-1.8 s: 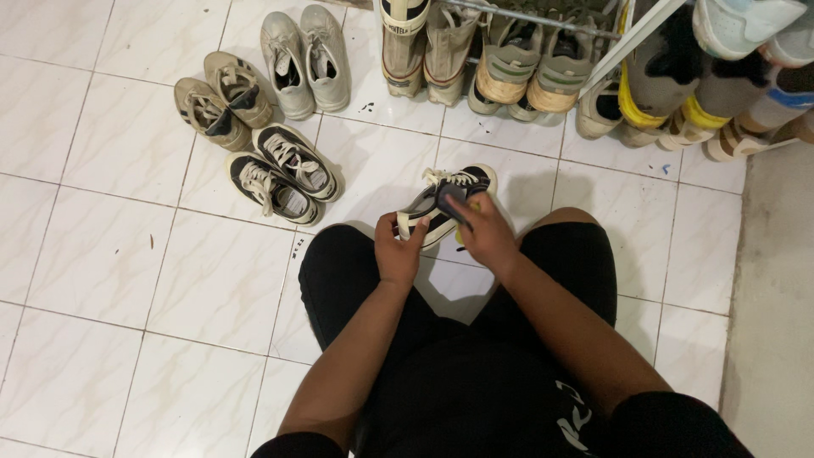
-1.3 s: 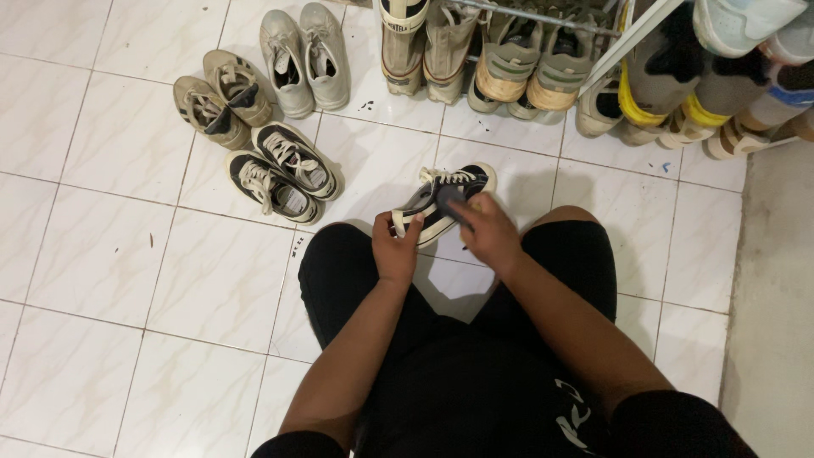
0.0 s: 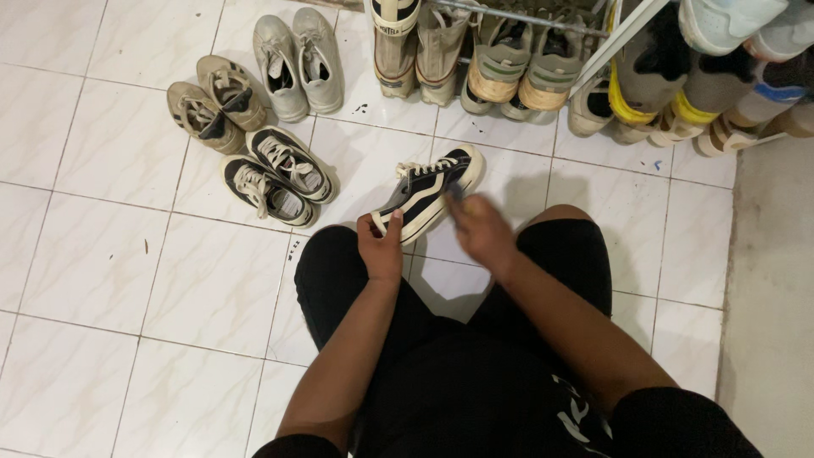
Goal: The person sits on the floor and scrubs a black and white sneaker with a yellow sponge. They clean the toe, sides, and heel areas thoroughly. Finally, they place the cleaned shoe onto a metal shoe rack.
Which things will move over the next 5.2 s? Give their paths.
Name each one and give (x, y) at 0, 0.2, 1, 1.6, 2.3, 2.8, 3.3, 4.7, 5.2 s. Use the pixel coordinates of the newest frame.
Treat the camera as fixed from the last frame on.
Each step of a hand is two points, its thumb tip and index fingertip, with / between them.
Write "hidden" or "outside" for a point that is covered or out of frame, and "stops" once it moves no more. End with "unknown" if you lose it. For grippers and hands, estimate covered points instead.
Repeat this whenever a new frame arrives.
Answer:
yellow and dark grey sponge brush: (455, 202) (443, 208) (468, 192) (466, 195) (438, 211) stops
left hand: (397, 213)/(386, 216) (397, 214)/(385, 216) (407, 217)/(391, 217) (412, 219)/(392, 216) stops
right hand: (455, 227)/(440, 196) (454, 230)/(438, 199) (470, 211)/(462, 187) (469, 215)/(459, 190) (445, 236)/(428, 210) (442, 241)/(421, 215) (446, 239)/(428, 212) stops

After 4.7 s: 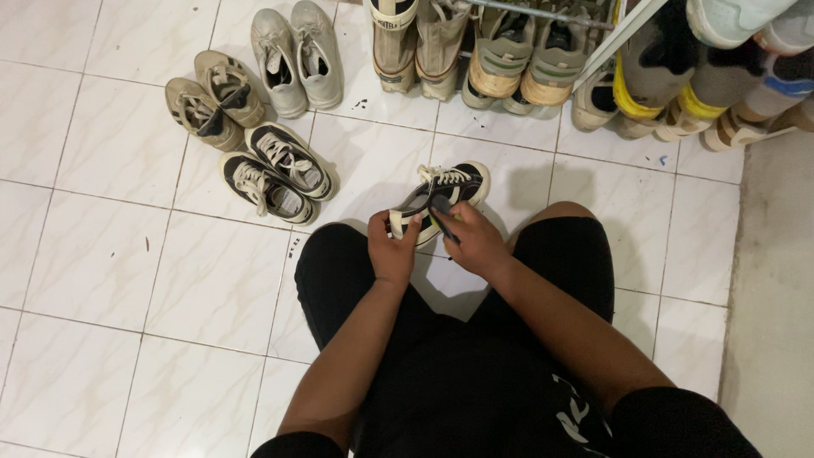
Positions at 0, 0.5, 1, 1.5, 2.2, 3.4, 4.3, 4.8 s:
black and white sneaker: (438, 193) (433, 193) (434, 193) (430, 203) (438, 207) (429, 200) (430, 205) (431, 208)
yellow and dark grey sponge brush: (441, 211) (438, 212) (439, 211) (445, 206) (461, 200) (439, 214) (441, 210) (447, 211)
right hand: (449, 237)/(434, 209) (448, 237)/(431, 210) (448, 237)/(431, 210) (453, 229)/(437, 201) (463, 212)/(455, 189) (450, 237)/(434, 212) (448, 232)/(434, 205) (452, 230)/(445, 216)

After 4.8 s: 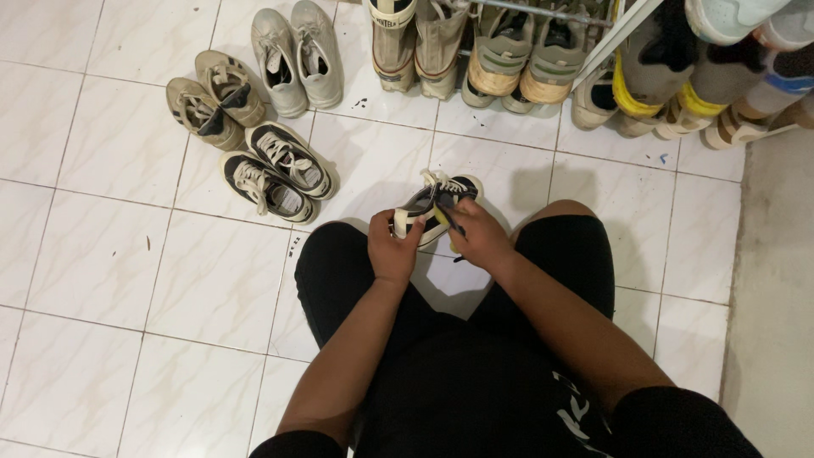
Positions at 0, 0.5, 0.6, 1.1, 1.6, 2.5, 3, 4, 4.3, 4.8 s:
right hand: (452, 229)/(445, 215) (450, 233)/(443, 220) (457, 223)/(451, 206) (458, 221)/(449, 198) (456, 222)/(449, 199) (446, 236)/(439, 222) (450, 232)/(443, 220) (454, 228)/(450, 216) (449, 240)/(445, 231) (452, 232)/(449, 221)

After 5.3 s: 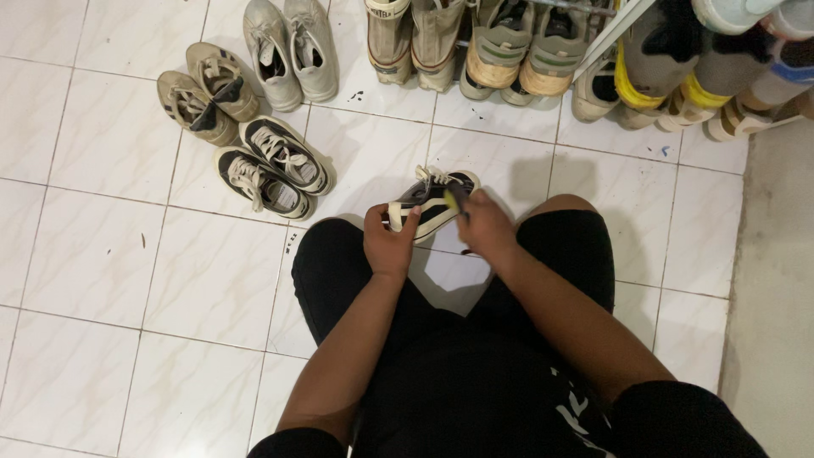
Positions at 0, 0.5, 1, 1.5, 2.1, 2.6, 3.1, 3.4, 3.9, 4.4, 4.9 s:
black and white sneaker: (432, 205) (432, 204) (429, 206) (432, 206) (432, 205) (428, 203) (425, 199) (432, 203) (427, 189) (423, 191) (421, 188)
yellow and dark grey sponge brush: (457, 197) (455, 195) (448, 199) (455, 194) (452, 195) (446, 203) (435, 210) (455, 195) (444, 195) (439, 204) (434, 218)
left hand: (419, 210)/(392, 211) (418, 210)/(393, 211) (420, 209)/(394, 209) (427, 214)/(396, 208) (422, 210)/(391, 208) (419, 208)/(391, 209) (417, 208)/(390, 209) (413, 211)/(395, 197) (406, 211)/(393, 209) (401, 210)/(391, 211) (400, 205)/(395, 208)
right hand: (459, 216)/(460, 209) (457, 215)/(457, 206) (452, 214)/(444, 190) (458, 206)/(450, 183) (455, 214)/(454, 203) (451, 226)/(446, 212) (445, 234)/(437, 214) (457, 214)/(453, 191) (455, 216)/(438, 186) (452, 223)/(432, 196) (450, 239)/(433, 222)

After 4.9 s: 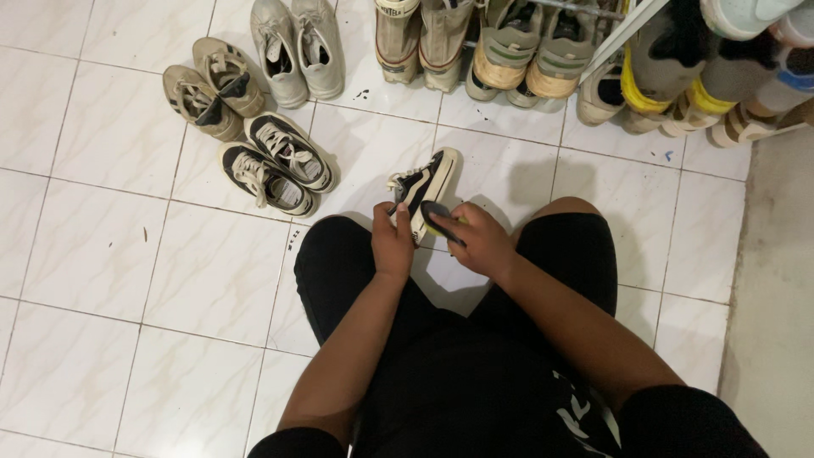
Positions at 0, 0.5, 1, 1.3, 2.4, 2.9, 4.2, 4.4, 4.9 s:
black and white sneaker: (425, 188) (433, 192) (428, 201) (432, 203) stops
yellow and dark grey sponge brush: (438, 219) (430, 227) (445, 202) (464, 188) (467, 181) (462, 184) (448, 196) (455, 190) (462, 191)
left hand: (404, 205)/(399, 208) (413, 205)/(408, 208) (406, 206)/(404, 208) (407, 206)/(404, 209) (413, 209)/(409, 210) (413, 209)/(410, 210) (413, 207)/(408, 207) (414, 210)/(408, 210) (447, 234)/(408, 184)
right hand: (453, 240)/(437, 222) (450, 246)/(423, 226) (454, 224)/(441, 203) (467, 203)/(463, 189) (469, 197)/(463, 176) (464, 204)/(459, 187) (462, 214)/(445, 188) (466, 210)/(453, 181) (469, 210)/(455, 182)

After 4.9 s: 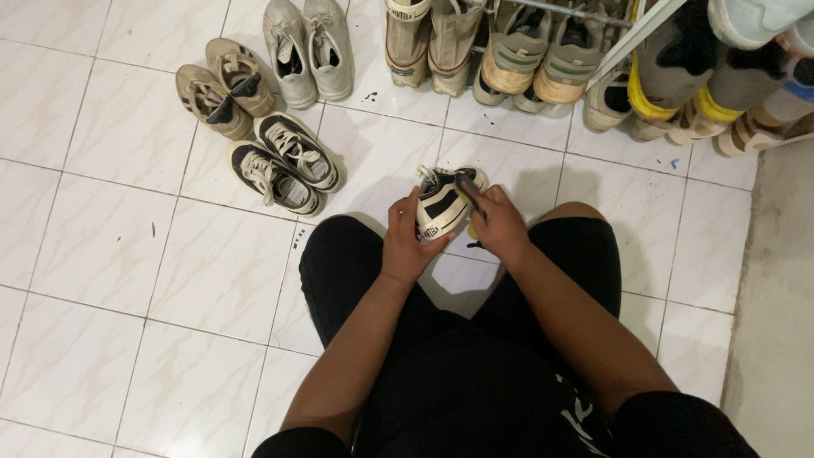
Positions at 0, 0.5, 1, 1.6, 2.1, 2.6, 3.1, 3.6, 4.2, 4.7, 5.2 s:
black and white sneaker: (444, 205) (447, 208) (446, 182) (448, 208) (445, 216) (450, 237) (438, 213) stops
yellow and dark grey sponge brush: (468, 193) (471, 198) (474, 207) (473, 201) (468, 203) (462, 208) (452, 204) (457, 198) (438, 215) stops
left hand: (453, 236)/(415, 185) (460, 239)/(424, 201) (466, 195)/(436, 180) (429, 199)/(425, 190) (445, 214)/(419, 194) (452, 269)/(438, 210) (442, 243)/(409, 211) (440, 245)/(406, 212) (438, 244)/(409, 210) (434, 247)/(408, 208) (436, 252)/(411, 209)
right hand: (475, 213)/(462, 184) (481, 210)/(464, 185) (478, 213)/(469, 199) (473, 214)/(469, 188) (472, 217)/(466, 197) (468, 221)/(457, 201) (461, 229)/(443, 201) (468, 220)/(448, 190) (456, 240)/(433, 210) stops

